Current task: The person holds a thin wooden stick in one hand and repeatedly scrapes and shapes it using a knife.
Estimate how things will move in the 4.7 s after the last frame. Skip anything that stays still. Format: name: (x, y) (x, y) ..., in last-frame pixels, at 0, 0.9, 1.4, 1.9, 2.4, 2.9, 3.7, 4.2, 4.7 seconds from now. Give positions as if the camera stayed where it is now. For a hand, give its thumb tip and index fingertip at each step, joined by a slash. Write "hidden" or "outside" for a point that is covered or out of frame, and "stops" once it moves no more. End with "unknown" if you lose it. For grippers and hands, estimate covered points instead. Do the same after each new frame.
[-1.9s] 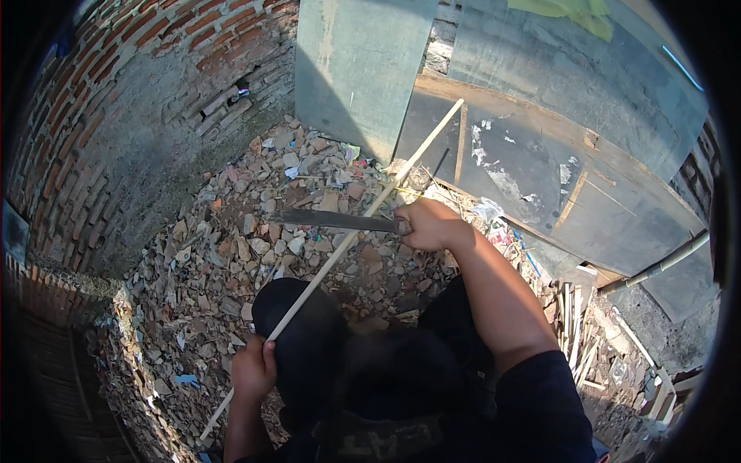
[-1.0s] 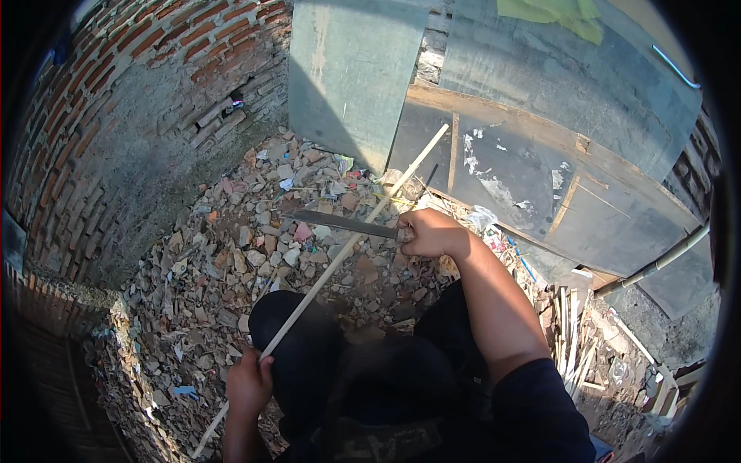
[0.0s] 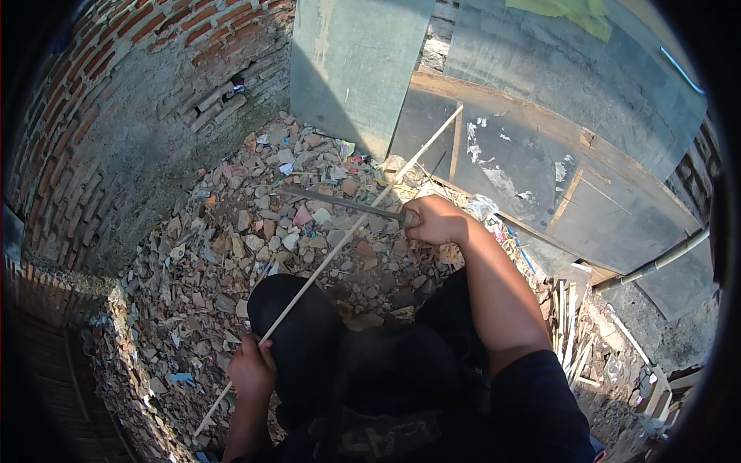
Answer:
thin wooden stick: (329, 258) (328, 255) (326, 266) (325, 262) (315, 261) (314, 278) (315, 275) (320, 268) (324, 262)
long knife with wooden handle: (353, 205) (387, 166) (431, 148) (430, 143) (375, 174) (367, 193) (379, 186) (355, 201) (393, 175)
right hand: (410, 235)/(409, 220) (421, 205)/(421, 197) (444, 190)/(447, 181) (442, 191)/(446, 185) (415, 215)/(412, 202) (418, 221)/(412, 210) (422, 216)/(418, 204) (411, 227)/(407, 217) (428, 216)/(427, 211)

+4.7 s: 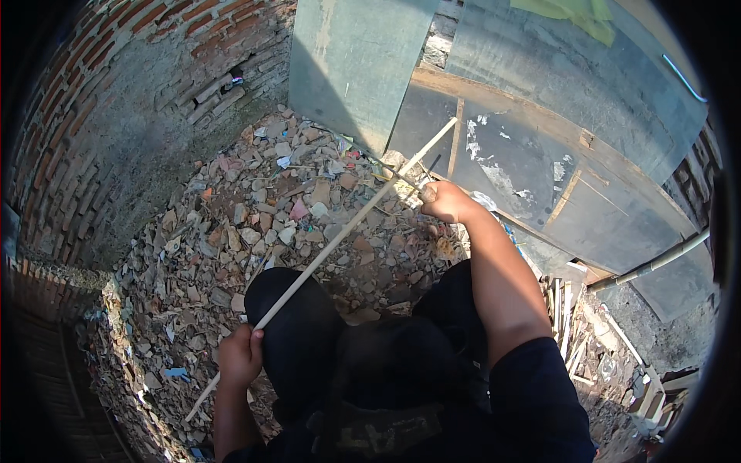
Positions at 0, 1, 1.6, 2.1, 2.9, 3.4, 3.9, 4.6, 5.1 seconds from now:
thin wooden stick: (321, 257) (312, 271) (324, 254) (326, 246) (307, 268) (310, 268) (315, 267) (301, 284) (317, 256)
long knife with wooden handle: (390, 170) (385, 173) (400, 158) (415, 142) (393, 166) (393, 172) (358, 191) (392, 172) (380, 172)
right hand: (425, 211)/(424, 207) (425, 211)/(426, 202) (436, 197)/(435, 187) (440, 191)/(442, 185) (411, 203)/(414, 197) (420, 208)/(420, 199) (411, 219)/(409, 210) (423, 211)/(425, 203) (416, 207)/(414, 194)

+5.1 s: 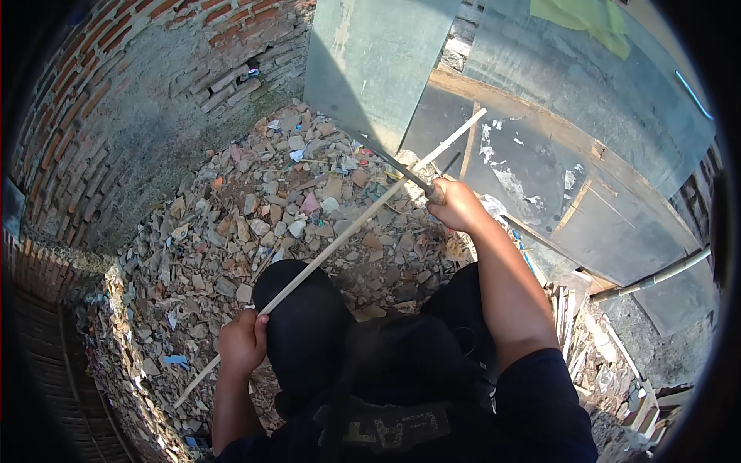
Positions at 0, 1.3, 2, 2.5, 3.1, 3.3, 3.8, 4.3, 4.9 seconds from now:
thin wooden stick: (331, 248) (322, 258) (322, 254) (338, 242) (344, 265) (331, 255) (333, 247) (341, 214) (338, 235)
long knife with wooden handle: (399, 168) (432, 163) (409, 166) (428, 161) (456, 149) (416, 171) (461, 150) (388, 175) (348, 214)
left hand: (265, 318)/(257, 325) (238, 332)/(234, 343) (236, 331)/(232, 343) (247, 319)/(243, 332) (253, 337)/(246, 352) (251, 341)/(245, 352) (248, 323)/(242, 330) (276, 310)/(271, 315) (277, 311)/(272, 312)
right hand: (433, 206)/(431, 193) (464, 201)/(462, 193) (450, 206)/(447, 193) (460, 208)/(460, 195) (476, 203)/(478, 189) (456, 216)/(453, 195) (478, 204)/(481, 190) (434, 220)/(433, 201) (409, 235)/(403, 217)

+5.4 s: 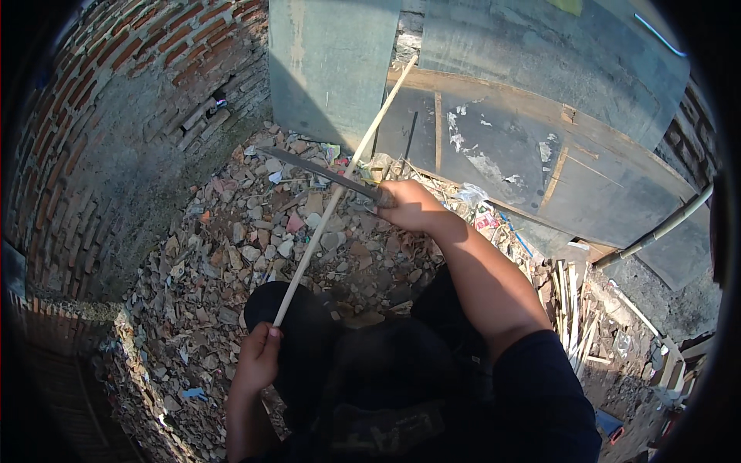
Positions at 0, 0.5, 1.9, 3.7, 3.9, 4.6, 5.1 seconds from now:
thin wooden stick: (315, 238) (318, 242) (313, 221) (283, 276) (283, 254) (285, 241) (309, 264)
long knife with wooden handle: (333, 177) (341, 165) (318, 195) (370, 163) (416, 131) (329, 182) (356, 160)
left hand: (275, 329)/(280, 338) (283, 326)/(282, 334) (278, 328)/(278, 339) (222, 385)/(225, 396) (226, 383)/(228, 401) (248, 359)/(254, 376) (264, 355)/(259, 372)
right hand: (379, 216)/(377, 203) (386, 200)/(386, 187) (383, 206)/(380, 190) (416, 196)/(416, 184) (431, 178)/(438, 169) (388, 199)/(395, 180) (395, 197)/(400, 184)

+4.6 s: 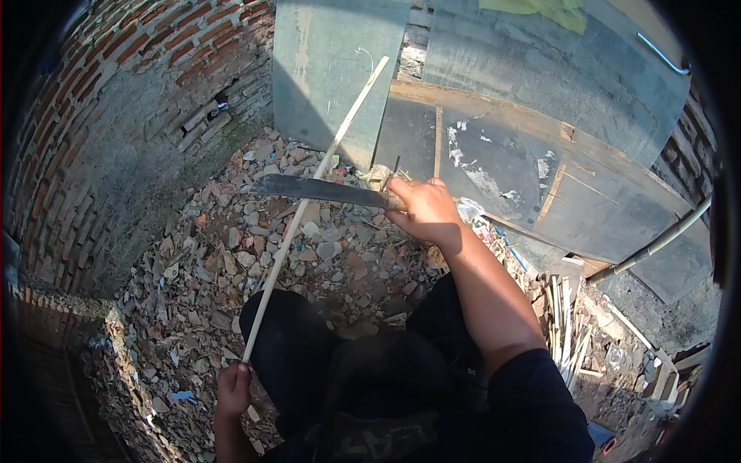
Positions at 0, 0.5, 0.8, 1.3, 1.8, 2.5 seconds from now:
thin wooden stick: (284, 249) (308, 273) (310, 286) (314, 286) (311, 269) (307, 254)
long knife with wooden handle: (332, 192) (359, 171) (366, 175) (384, 160) (374, 157) (452, 133)
left hand: (242, 364)/(247, 382) (259, 361)/(253, 378) (254, 373)/(253, 390) (253, 373)/(250, 391) (253, 372)/(254, 391) (238, 364)/(238, 379)
right hand: (390, 213)/(398, 194) (397, 211)/(401, 198) (399, 215)/(402, 204) (414, 206)/(417, 193) (410, 195)/(414, 179) (439, 181)/(444, 181)

